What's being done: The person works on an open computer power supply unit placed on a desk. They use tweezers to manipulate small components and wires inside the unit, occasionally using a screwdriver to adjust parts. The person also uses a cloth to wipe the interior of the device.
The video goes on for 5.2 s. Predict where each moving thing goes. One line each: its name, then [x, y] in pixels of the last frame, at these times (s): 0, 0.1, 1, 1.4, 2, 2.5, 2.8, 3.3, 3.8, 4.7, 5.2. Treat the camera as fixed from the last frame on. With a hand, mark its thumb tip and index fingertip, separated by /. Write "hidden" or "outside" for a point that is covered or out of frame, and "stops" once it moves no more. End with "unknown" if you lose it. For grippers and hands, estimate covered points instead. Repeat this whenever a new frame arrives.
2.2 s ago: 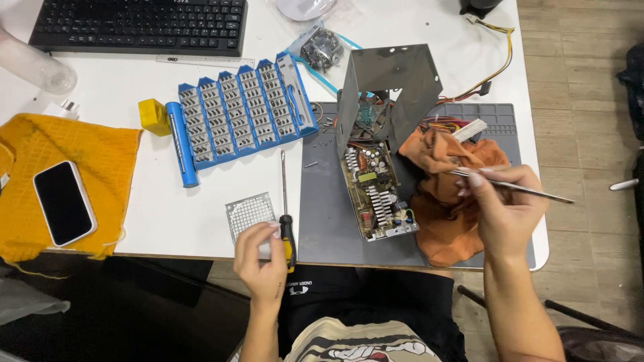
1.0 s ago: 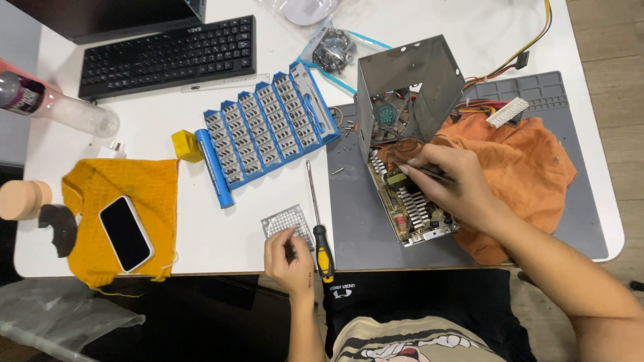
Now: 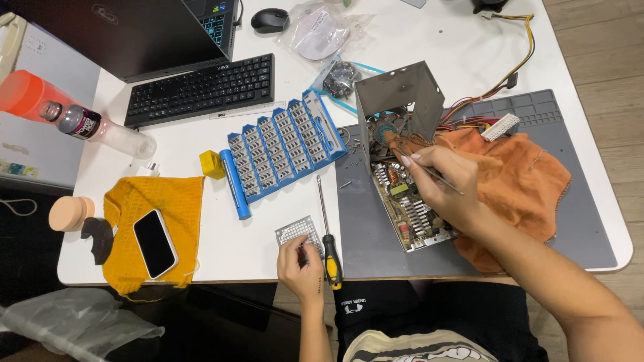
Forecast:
orange cloth: [508, 186] [509, 187] [488, 171] [511, 184] [486, 169] [495, 192] [495, 177] [501, 186] [506, 178] [508, 182] [506, 177]
long metal tweezers: [433, 174] [423, 174] [468, 196] [453, 187] [466, 197] [508, 198] [474, 206] [522, 203] [516, 205] [522, 211] [521, 209]
right hand: [405, 160]/[417, 169] [404, 160]/[415, 173] [435, 190]/[447, 193] [421, 177]/[429, 179] [439, 189]/[458, 199] [471, 197]/[493, 207] [440, 204]/[460, 212] [485, 201]/[504, 206] [480, 194]/[498, 207] [482, 210]/[503, 219] [482, 204]/[508, 210]

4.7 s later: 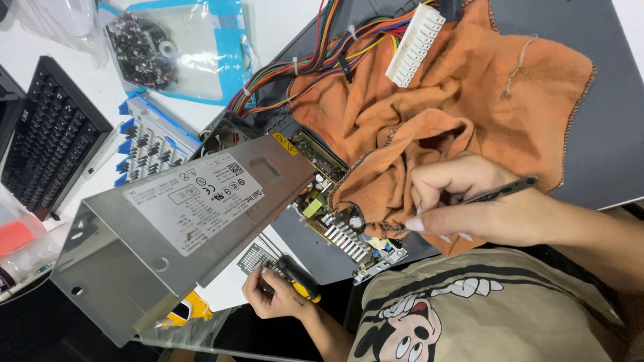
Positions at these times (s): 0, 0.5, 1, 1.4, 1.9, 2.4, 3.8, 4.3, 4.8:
orange cloth: [453, 121] [444, 122] [429, 120] [422, 125] [442, 128] [442, 128] [447, 169] outside outside
long metal tweezers: [473, 201] [465, 216] [468, 198] [412, 213] [402, 223] [426, 240] [610, 222] outside outside
left hand: [261, 273]/[260, 267] [258, 270]/[258, 263] [259, 267]/[260, 261] [256, 270]/[256, 264] [260, 277]/[259, 273] [255, 282]/[255, 278] [259, 278]/[259, 277] stops
right hand: [410, 225]/[445, 226] [402, 228]/[443, 226] [418, 205]/[415, 195] [388, 248]/[383, 232] [371, 253]/[391, 246] [385, 254]/[398, 240] [498, 207]/[496, 249] unknown

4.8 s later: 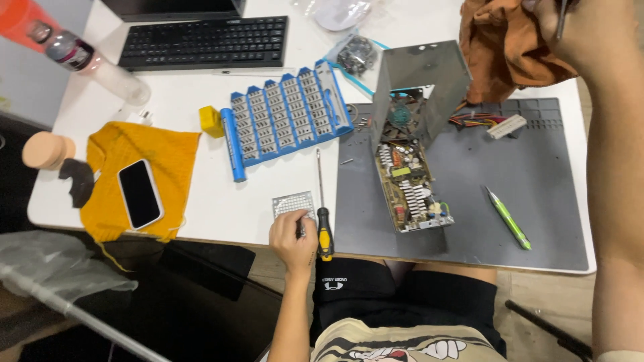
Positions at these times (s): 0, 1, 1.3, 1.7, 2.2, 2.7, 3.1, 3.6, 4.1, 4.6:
orange cloth: [503, 50] [482, 55] stops
long metal tweezers: [562, 18] [597, 135] [575, 208] [499, 208] [528, 226] [511, 221] [517, 219] [497, 207] [511, 216] [510, 216]
black and yellow screwdriver: [323, 211] [323, 211] [323, 211] [322, 210] [323, 201] [324, 196] [346, 197] [341, 199] [335, 192] [340, 196]
square perforated metal grille: [293, 207] [293, 207] [293, 207] [293, 207] [293, 207] [313, 215] [298, 211] [298, 211] [293, 210] [295, 205]
left hand: [300, 216]/[307, 213] [300, 216]/[308, 210] [314, 213]/[314, 203] [342, 225]/[321, 203] [333, 211]/[324, 191] [332, 201]/[328, 189] [346, 207]/[352, 200] [340, 211]/[349, 205] [332, 204]/[343, 198] [337, 204]/[345, 198]
right hand: outside/[545, 9] [619, 154]/[585, 131] [569, 188]/[576, 189] [489, 209]/[490, 198] [520, 221]/[509, 230] [500, 220]/[496, 215] [492, 226]/[494, 212] [478, 219]/[479, 204] [484, 220]/[483, 213] [487, 217]/[485, 213]

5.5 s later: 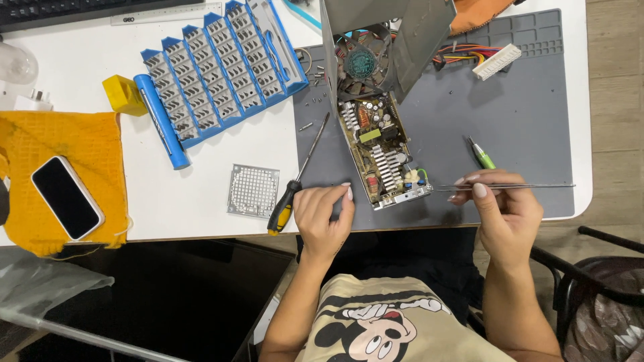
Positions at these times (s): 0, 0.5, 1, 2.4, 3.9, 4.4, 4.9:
long metal tweezers: [505, 186] [501, 187] [504, 190] [486, 178] [470, 208] [458, 206] [459, 202]
open computer power supply unit: [374, 101] [374, 101] [374, 101] [373, 103] [366, 113] stops
left hand: [346, 190]/[348, 189] [345, 192]/[346, 191] [346, 193]/[347, 191] [343, 192]/[345, 191] [325, 205]/[336, 210] [331, 204]/[339, 210] [332, 206]/[339, 212]
right hand: [479, 185]/[476, 184] [480, 186]/[477, 185] [478, 188]/[477, 187] [479, 173]/[471, 174] [454, 202]/[448, 204] [442, 201]/[432, 205] [443, 197]/[431, 202]

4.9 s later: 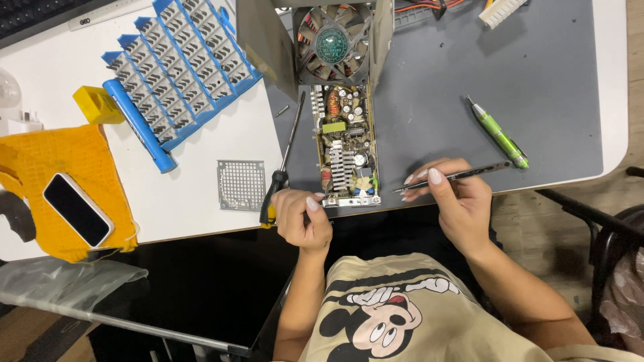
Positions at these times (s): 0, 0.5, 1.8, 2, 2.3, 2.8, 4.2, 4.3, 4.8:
long metal tweezers: [453, 177] [446, 186] [447, 168] [465, 163] [489, 163] [478, 149] [471, 140] [475, 136] [468, 145]
open computer power supply unit: [336, 88] [336, 88] [334, 88] [342, 92] [359, 100] [369, 100] stops
left hand: [311, 198]/[322, 201] [320, 203]/[325, 202] [342, 218]/[340, 203] [340, 217]/[343, 204] [332, 210]/[338, 210] [317, 205]/[328, 208] [307, 210]/[321, 211] stops
right hand: [433, 173]/[422, 179] [435, 179]/[417, 185] [445, 160]/[431, 167] [466, 155]/[450, 162] [487, 156]/[473, 165] [455, 145]/[459, 143] [445, 132]/[455, 135] [450, 129]/[461, 133] [439, 140]/[446, 140]

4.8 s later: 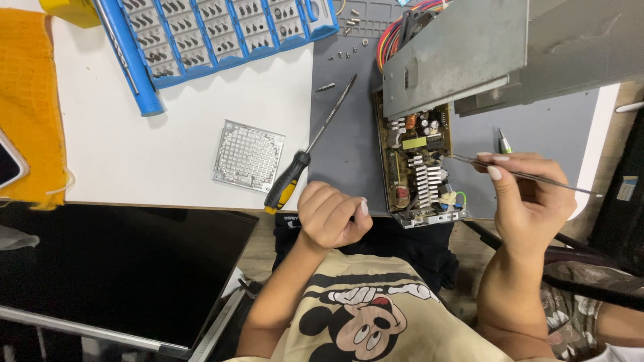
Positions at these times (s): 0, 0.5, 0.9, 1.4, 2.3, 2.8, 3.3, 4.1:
long metal tweezers: [523, 175] [510, 184] [511, 178] [514, 170] [541, 183] [522, 168] [516, 165] [509, 162]
right hand: [493, 164]/[501, 166] [483, 169]/[490, 172] [483, 164]/[488, 166] [484, 159]/[484, 165] [522, 165]/[524, 171] [513, 152]/[481, 178] [505, 150]/[476, 181] [500, 145]/[474, 177]

